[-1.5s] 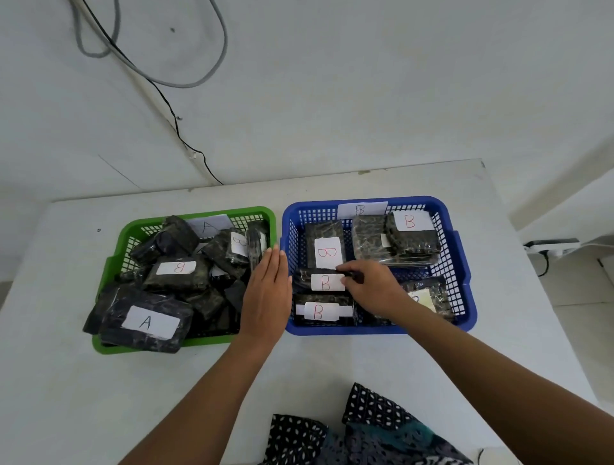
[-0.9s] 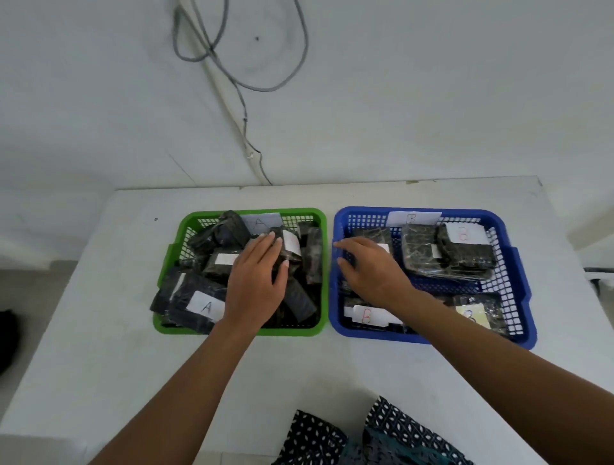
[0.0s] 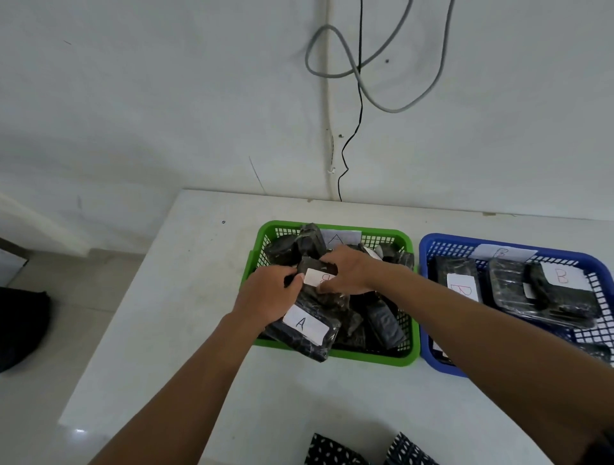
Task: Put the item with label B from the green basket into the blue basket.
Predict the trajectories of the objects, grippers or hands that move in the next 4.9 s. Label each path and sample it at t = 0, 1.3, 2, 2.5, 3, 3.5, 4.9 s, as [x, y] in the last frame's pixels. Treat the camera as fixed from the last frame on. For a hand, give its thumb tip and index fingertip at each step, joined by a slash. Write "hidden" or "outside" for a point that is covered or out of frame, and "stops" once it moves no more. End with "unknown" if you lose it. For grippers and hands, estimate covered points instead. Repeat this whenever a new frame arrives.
olive wrapped packet labeled B: [319, 275] [496, 284] [498, 278] [503, 278] stops
small black block labeled B: [310, 240] [310, 240] [310, 240] [310, 240] [310, 240] [311, 245] [333, 240]
left hand: [299, 270]/[299, 276] [491, 272]/[483, 259] [509, 269]/[476, 266] [416, 262]/[405, 242] [297, 288]/[290, 271] [284, 271]/[281, 258] [316, 226]/[321, 228]
right hand: [316, 287]/[321, 261] outside outside/[602, 291] [499, 263]/[498, 239] [336, 297]/[330, 269] [310, 277]/[312, 254] [343, 227]/[338, 223]

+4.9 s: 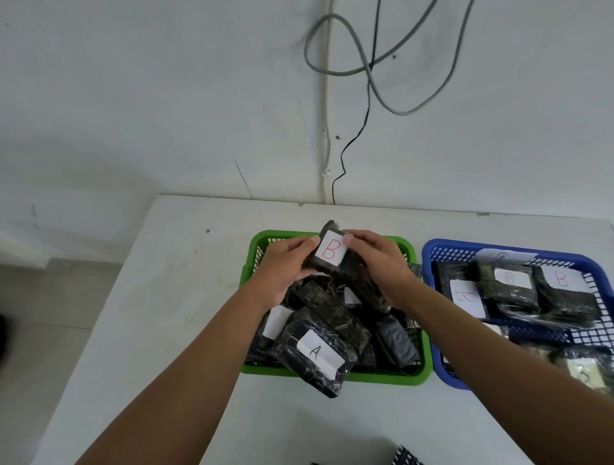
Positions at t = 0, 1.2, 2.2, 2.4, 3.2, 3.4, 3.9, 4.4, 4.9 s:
small black block labeled B: [334, 251] [461, 271] stops
slim dark packet labeled B: [378, 274] [378, 274] [378, 274] [379, 272] [414, 266] [465, 287] [502, 313] [486, 314] [478, 308]
left hand: [318, 239]/[323, 240] [461, 267]/[447, 251] [389, 264]/[380, 245] [365, 276]/[354, 255] [394, 252]/[394, 252] [439, 268]/[439, 264] [443, 321]/[438, 285] [437, 324]/[433, 290] [438, 325]/[432, 291]
right hand: [347, 239]/[341, 235] [495, 247]/[485, 244] [435, 261]/[427, 241] [387, 290]/[383, 262] [450, 284]/[450, 252] [491, 287]/[482, 272] [518, 312]/[517, 301] [493, 309]/[492, 304] [494, 309]/[499, 297]

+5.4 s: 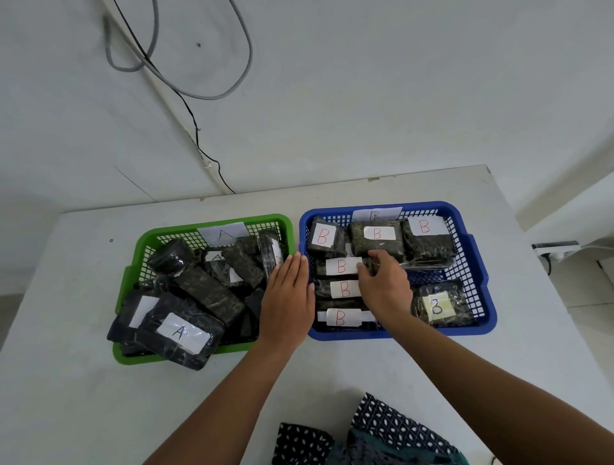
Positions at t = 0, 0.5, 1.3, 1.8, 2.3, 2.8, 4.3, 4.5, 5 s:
long clear-wrapped packet labeled B: [272, 250] [271, 257] [282, 240] [388, 242] [348, 264] stops
small packet with yellow A label: [244, 266] [244, 266] [244, 266] [244, 266] [244, 266] [244, 266] [285, 247] [245, 243] [251, 270]
left hand: [309, 282]/[301, 255] [275, 247]/[255, 236] [271, 252]/[270, 249] [319, 258]/[297, 237] [306, 270]/[290, 247] [288, 260]/[284, 246] [252, 240]/[252, 237] [228, 248]/[228, 242] [207, 227]/[205, 209]
right hand: [361, 263]/[370, 251] [295, 274]/[297, 248] [302, 229]/[307, 218] [409, 237]/[416, 223] [367, 258]/[375, 245] [344, 246]/[351, 230] [293, 227]/[295, 218] [251, 243]/[255, 226] [247, 240]/[256, 238]

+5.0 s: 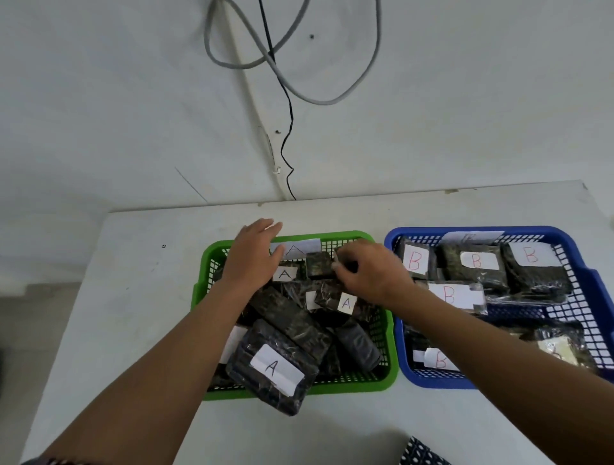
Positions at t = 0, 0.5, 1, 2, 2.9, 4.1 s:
round black packet labeled A: hidden hidden hidden [232, 273] [247, 260] [233, 274]
long dark packet labeled A: [291, 319] [291, 319] [291, 319] [291, 319] [291, 319] [274, 312]
left hand: [281, 244]/[277, 221] [283, 243]/[282, 235] [283, 243]/[282, 234] [203, 278]/[204, 262] [203, 281]/[201, 266] [223, 275]/[227, 295]
right hand: [332, 263]/[339, 259] [340, 252]/[341, 240] [350, 261]/[352, 259] [229, 288]/[234, 270] [249, 244]/[249, 237] [289, 333]/[292, 310]

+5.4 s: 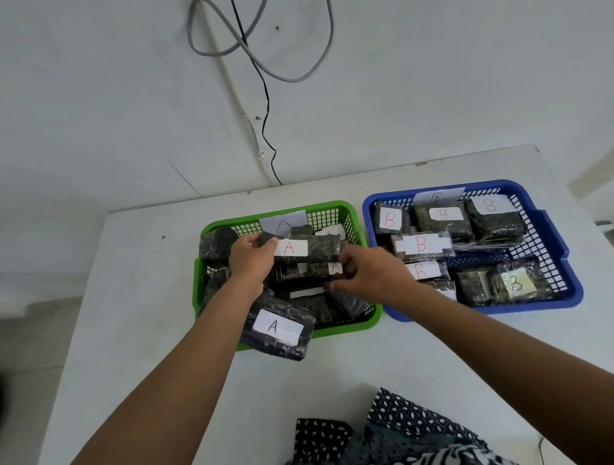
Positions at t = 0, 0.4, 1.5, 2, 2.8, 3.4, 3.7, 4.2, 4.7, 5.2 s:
long dark packet labeled A: [301, 248] [301, 241] [298, 231] stops
blue-black packet labeled A: [349, 300] [344, 294] [335, 267] [309, 269] [323, 267] [333, 265] stops
large black packet labeled A: [276, 327] [276, 327] [276, 327] [276, 327] [272, 261] stops
large black packet labeled B: [215, 290] [215, 290] [215, 290] [215, 290] [215, 290] [227, 306] [229, 294] [388, 243] [485, 257] [527, 279]
left hand: [274, 238]/[266, 237] [282, 239]/[278, 233] [322, 260]/[317, 241] [270, 273]/[267, 260] [200, 265]/[208, 265] [196, 272]/[203, 270] [183, 275]/[197, 275] [353, 247]/[349, 235] [451, 247]/[446, 235] [493, 271]/[485, 255]
right hand: [330, 285]/[340, 262] [333, 292]/[335, 267] [345, 260]/[333, 236] [306, 272]/[299, 256] [267, 256]/[271, 243] [222, 309]/[205, 274] [226, 284]/[226, 256] [414, 220]/[432, 228] [579, 246]/[578, 239] [560, 236]/[534, 249]

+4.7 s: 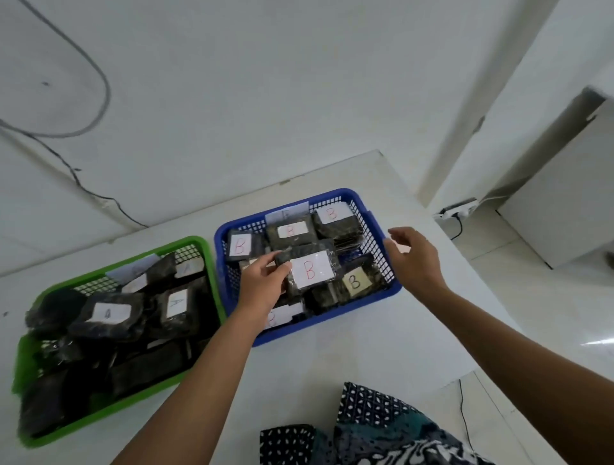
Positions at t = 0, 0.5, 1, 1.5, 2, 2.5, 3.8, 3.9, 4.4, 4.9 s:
large black packet labeled B: [310, 268] [357, 277] [352, 280] stops
dark packet with large red A label: [149, 367] [149, 367] [149, 367] [149, 367] [149, 367] [121, 371] [102, 333] [104, 337] [92, 379] hidden
left hand: [288, 263]/[283, 252] [334, 276]/[328, 262] [288, 272]/[279, 256] [137, 389]/[122, 371] [119, 412]/[110, 397] [79, 369]/[105, 392] [70, 369]/[64, 356] [24, 367]/[25, 360] [11, 386]/[26, 367] [21, 382]/[23, 367]
right hand: [387, 240]/[390, 233] [383, 232]/[368, 247] [350, 234]/[356, 212] [180, 341]/[167, 318] [145, 375]/[138, 342] [143, 381]/[134, 361] [96, 320]/[131, 295] [84, 329]/[112, 295] [70, 387]/[76, 360] [57, 377]/[63, 368]

